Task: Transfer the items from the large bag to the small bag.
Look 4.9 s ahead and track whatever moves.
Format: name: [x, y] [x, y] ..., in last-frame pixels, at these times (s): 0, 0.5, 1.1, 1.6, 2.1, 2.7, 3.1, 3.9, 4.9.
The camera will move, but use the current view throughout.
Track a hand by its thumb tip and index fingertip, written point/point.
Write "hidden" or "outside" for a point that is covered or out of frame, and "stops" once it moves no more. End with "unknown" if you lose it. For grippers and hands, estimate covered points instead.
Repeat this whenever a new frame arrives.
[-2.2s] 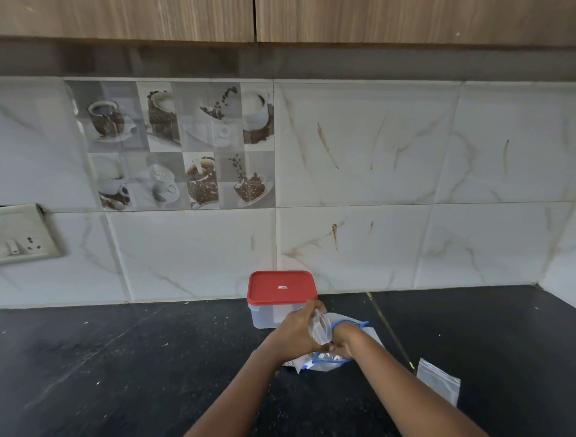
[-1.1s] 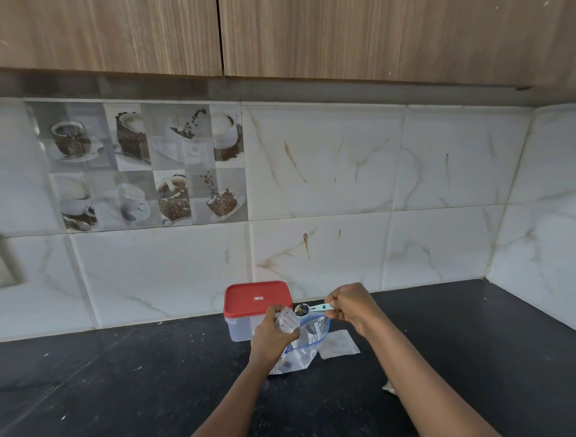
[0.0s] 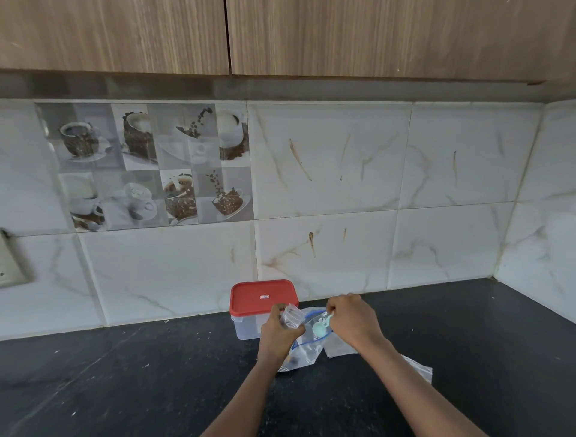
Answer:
mint green measuring spoon: [322, 325] [308, 359] stops
small clear zip bag: [292, 317] [293, 320] [317, 309] [329, 315] [344, 324] [351, 326] [357, 328] [387, 344] [413, 406]
left hand: [305, 325]/[291, 308] [308, 320]/[291, 308] [313, 278]/[317, 292] [320, 293]/[325, 298] [338, 302]/[341, 307] [334, 301]/[342, 306] [343, 302]/[348, 309] [379, 320]/[387, 328] [407, 376]/[411, 376]
right hand: [340, 310]/[329, 307] [334, 317]/[328, 321] [320, 301]/[314, 300] [332, 302]/[329, 296] [350, 306]/[348, 307] [366, 311]/[366, 310] [362, 312]/[361, 309] [393, 329]/[394, 327] [437, 395]/[437, 393]

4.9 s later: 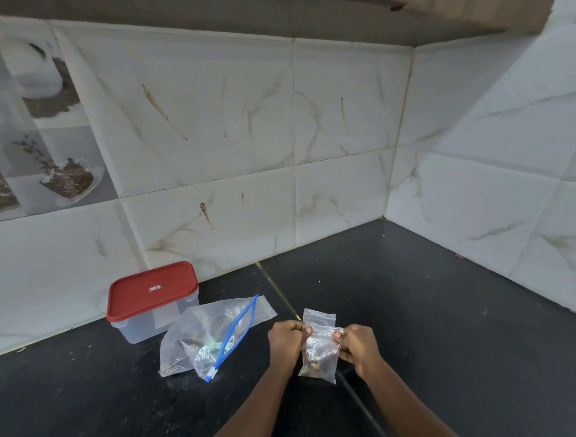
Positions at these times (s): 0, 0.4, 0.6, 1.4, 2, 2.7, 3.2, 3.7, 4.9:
small clear zip bag: [264, 310] [264, 310] [263, 308] [268, 297] [278, 287] [282, 312] [282, 299] [280, 299] [257, 302]
left hand: [311, 331]/[314, 331] [273, 319]/[274, 303] [264, 313]/[269, 312] unknown
right hand: [338, 339]/[338, 338] [314, 306]/[308, 307] [272, 304]/[275, 304] [276, 303]/[281, 301] [283, 293]/[284, 292] [304, 300]/[300, 304] [298, 299]/[283, 292] [280, 293]/[274, 295] [264, 287]/[256, 285]

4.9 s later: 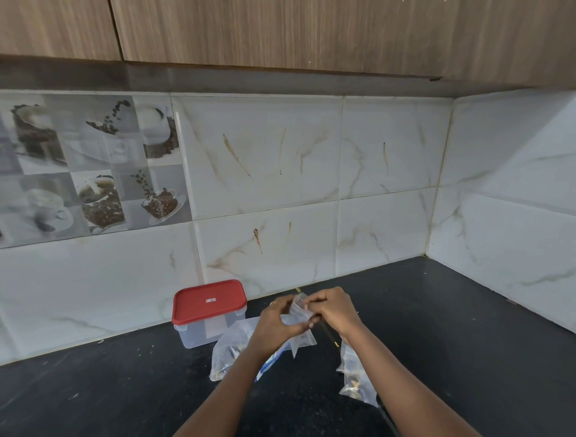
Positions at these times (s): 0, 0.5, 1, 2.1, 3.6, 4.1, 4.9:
large clear bag with blue zipper: [237, 349] [265, 350] [259, 357] [252, 359] [274, 355] [272, 351] [264, 361]
small clear zip bag: [301, 321] [262, 290] [265, 315] [256, 312] [225, 356] [224, 349] [272, 320]
left hand: [313, 322]/[300, 296] [274, 296]/[266, 280] [277, 325]/[267, 301] [255, 326]/[256, 300] [239, 349]/[236, 355] [238, 339]/[225, 340] [283, 332]/[273, 306]
right hand: [310, 306]/[303, 303] [295, 337]/[286, 339] [278, 330]/[277, 338] [252, 345]/[251, 344] [267, 348]/[266, 342] unknown

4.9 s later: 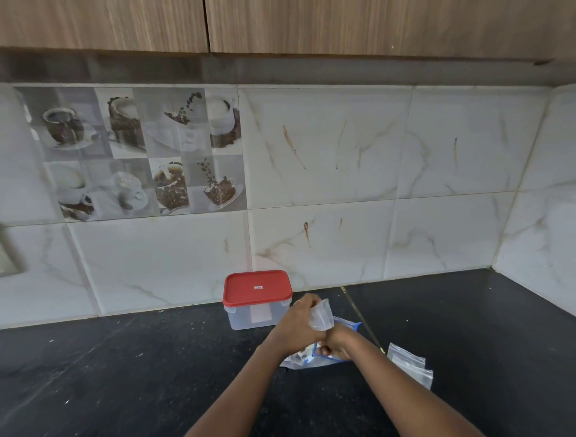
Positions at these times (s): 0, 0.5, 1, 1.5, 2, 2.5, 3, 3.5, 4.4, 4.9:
large clear bag with blue zipper: [311, 355] [322, 344] [326, 345] [329, 344] [327, 358] [327, 358] [318, 368] [315, 354] [309, 356] [309, 352]
mint green measuring spoon: hidden [339, 332] [357, 336] [339, 306] [316, 304] [327, 300] [375, 323] [361, 348] [322, 345] [303, 343]
small clear zip bag: [320, 316] [313, 307] [318, 313] [317, 313] [313, 309] [317, 308] [350, 343] [333, 335] [316, 308] [261, 341]
left hand: [331, 330]/[321, 302] [328, 317]/[310, 290] [334, 327]/[315, 294] [336, 333]/[319, 297] [326, 324]/[311, 297] [332, 317]/[316, 293] [354, 361]/[344, 327] [339, 350]/[328, 323] [321, 317]/[310, 291] [270, 345]/[265, 346]
right hand: [323, 336]/[309, 334] [360, 325]/[353, 326] [386, 336]/[373, 339] [365, 303]/[354, 306] [340, 306]/[320, 301] [350, 297]/[335, 295] [406, 322]/[389, 321] [385, 336]/[370, 340] [319, 322]/[315, 325] [313, 349]/[313, 343]

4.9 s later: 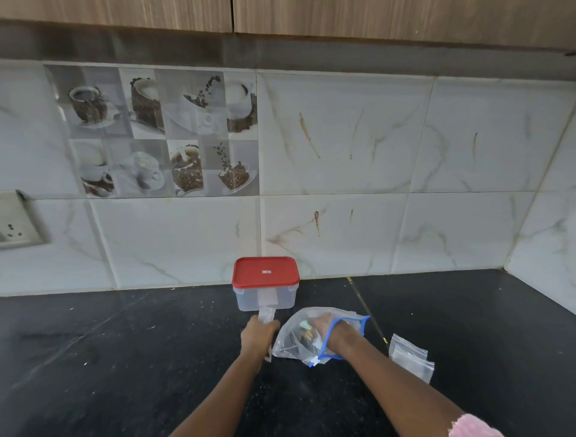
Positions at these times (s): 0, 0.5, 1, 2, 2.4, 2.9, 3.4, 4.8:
large clear bag with blue zipper: [313, 335] [330, 340] [329, 334] [322, 330] [323, 332] [326, 334] [332, 331] [332, 331]
mint green measuring spoon: [307, 326] [320, 334] [309, 339] [310, 334] [323, 330] [341, 324] [363, 318] [358, 308]
small clear zip bag: [267, 322] [280, 337] [279, 329] [275, 322] [314, 303] [330, 301] [327, 302] [326, 305]
left hand: [275, 326]/[271, 327] [292, 339]/[288, 340] [292, 331]/[288, 334] [289, 324]/[277, 323] [330, 319]/[315, 292] [337, 309]/[326, 288] [341, 314]/[325, 288] [337, 312]/[320, 291]
right hand: [317, 333]/[317, 327] [326, 332]/[325, 328] [324, 335]/[319, 336] [321, 326]/[316, 329] [320, 324]/[313, 325] [345, 319]/[339, 312] [386, 321]/[376, 320] [378, 303]/[364, 300]

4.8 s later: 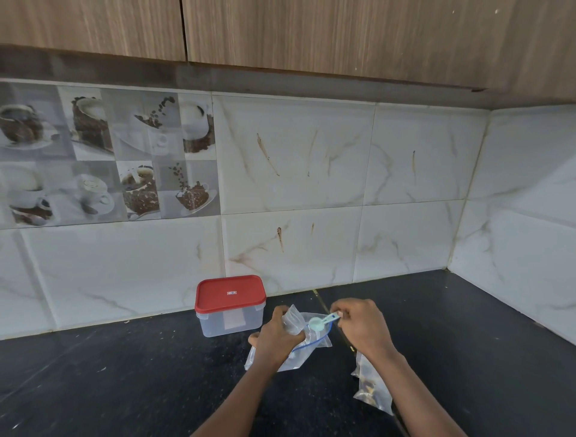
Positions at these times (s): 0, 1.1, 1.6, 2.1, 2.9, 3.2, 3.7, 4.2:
large clear bag with blue zipper: [301, 347] [282, 347] [290, 348] [286, 345] [292, 347] stops
mint green measuring spoon: [324, 321] [277, 339] [279, 346] [275, 347] [305, 335] [326, 324] [304, 308] [294, 302]
small clear zip bag: [293, 321] [239, 334] [252, 352] [252, 322] [292, 309] [293, 311] [292, 313] [287, 312]
left hand: [305, 326]/[287, 307] [250, 342]/[240, 333] [265, 352]/[255, 346] [259, 327]/[250, 313] [303, 317]/[290, 294] [308, 320]/[291, 296] [308, 325]/[289, 301] [304, 322]/[283, 297]
right hand: [342, 313]/[329, 312] [289, 342]/[292, 335] [281, 340]/[286, 336] [279, 348]/[278, 345] [326, 329]/[322, 326] [349, 323]/[340, 323] [324, 304]/[315, 305] [315, 304]/[303, 306]

